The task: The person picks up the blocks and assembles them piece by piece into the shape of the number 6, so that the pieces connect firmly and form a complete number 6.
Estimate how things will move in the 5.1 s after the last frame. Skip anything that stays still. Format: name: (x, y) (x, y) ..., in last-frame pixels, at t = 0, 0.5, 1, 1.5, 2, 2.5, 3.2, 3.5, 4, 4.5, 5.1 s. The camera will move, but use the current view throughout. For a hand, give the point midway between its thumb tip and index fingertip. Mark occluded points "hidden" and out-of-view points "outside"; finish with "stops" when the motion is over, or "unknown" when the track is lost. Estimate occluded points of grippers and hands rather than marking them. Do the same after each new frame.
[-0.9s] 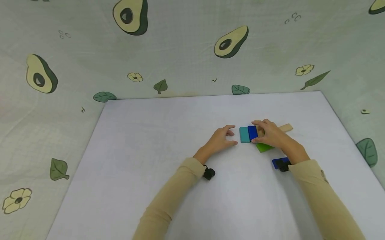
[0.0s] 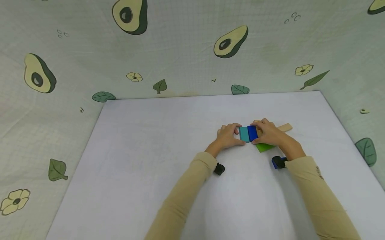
teal block: (244, 135) (244, 134) (240, 131) (227, 129) (212, 125) (199, 124) (193, 123) (195, 123) stops
dark blue block: (253, 133) (253, 133) (252, 131) (248, 129) (235, 121) (222, 117) (209, 113) (207, 111) stops
left hand: (246, 134) (245, 134) (241, 131) (228, 128) (213, 124) (200, 122) (194, 120) stops
right hand: (254, 133) (254, 134) (254, 131) (251, 129) (239, 122) (225, 117) (211, 112) (209, 110) (208, 108) stops

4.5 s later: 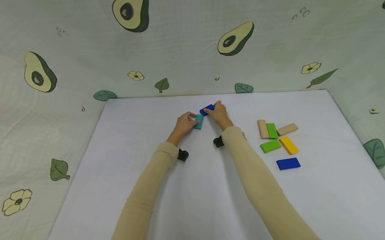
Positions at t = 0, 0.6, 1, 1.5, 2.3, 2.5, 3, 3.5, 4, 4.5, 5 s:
green block: (271, 146) (271, 146) (271, 146) (271, 146) (271, 146) (271, 146) (271, 146) (270, 145) (271, 145) (268, 146) (258, 144)
right hand: (211, 108) (210, 106) (210, 106) (211, 104) (240, 121) (251, 127) (274, 141) (277, 147) (278, 150) (275, 148) (264, 147)

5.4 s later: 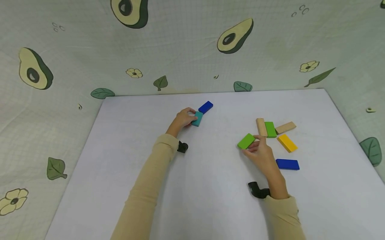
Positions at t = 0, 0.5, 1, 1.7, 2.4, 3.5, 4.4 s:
green block: (246, 141) (230, 139) (213, 136) (198, 135) (195, 135) stops
left hand: (197, 115) (197, 115) (197, 115) (197, 115) (197, 115) (197, 115) (192, 121)
right hand: (252, 144) (236, 141) (217, 135) (202, 132) (202, 132) (201, 132) (209, 130)

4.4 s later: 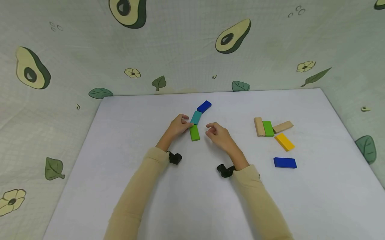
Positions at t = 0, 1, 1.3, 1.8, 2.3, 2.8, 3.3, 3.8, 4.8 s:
yellow block: (285, 142) (285, 142) (285, 142) (285, 141) (285, 141) (284, 142) (282, 140) (266, 136) (220, 146)
left hand: (191, 121) (192, 130) stops
right hand: (208, 130) (261, 133) (277, 134) (288, 138) (291, 143) (292, 145) (287, 142) (271, 140) (224, 150)

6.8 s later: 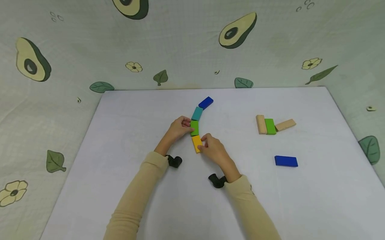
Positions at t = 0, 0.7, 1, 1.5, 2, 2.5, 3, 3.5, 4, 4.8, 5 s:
plain wooden block: (262, 124) (262, 124) (262, 124) (262, 124) (262, 124) (262, 124) (261, 125) (261, 125) (260, 125) (254, 130) (245, 132)
left hand: (193, 125) (193, 125) (193, 125) (190, 130) (191, 140) (193, 142) stops
right hand: (201, 145) (200, 144) (201, 144) (219, 136) (250, 127) (266, 126) (267, 128) (267, 128) (266, 130) (262, 135) (255, 138)

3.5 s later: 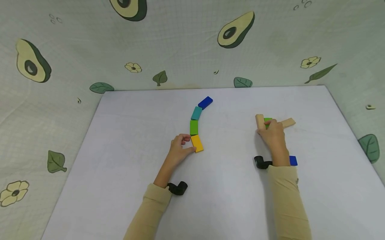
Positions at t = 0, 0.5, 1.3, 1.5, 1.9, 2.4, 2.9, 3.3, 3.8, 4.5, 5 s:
plain wooden block: (260, 123) (260, 123) (253, 128) (244, 130) (228, 142) (217, 154) (214, 156) stops
right hand: (266, 127) (265, 129) (261, 133) (254, 136) (238, 147) (227, 159) (223, 159) (221, 159) (221, 158) (224, 154) (252, 147)

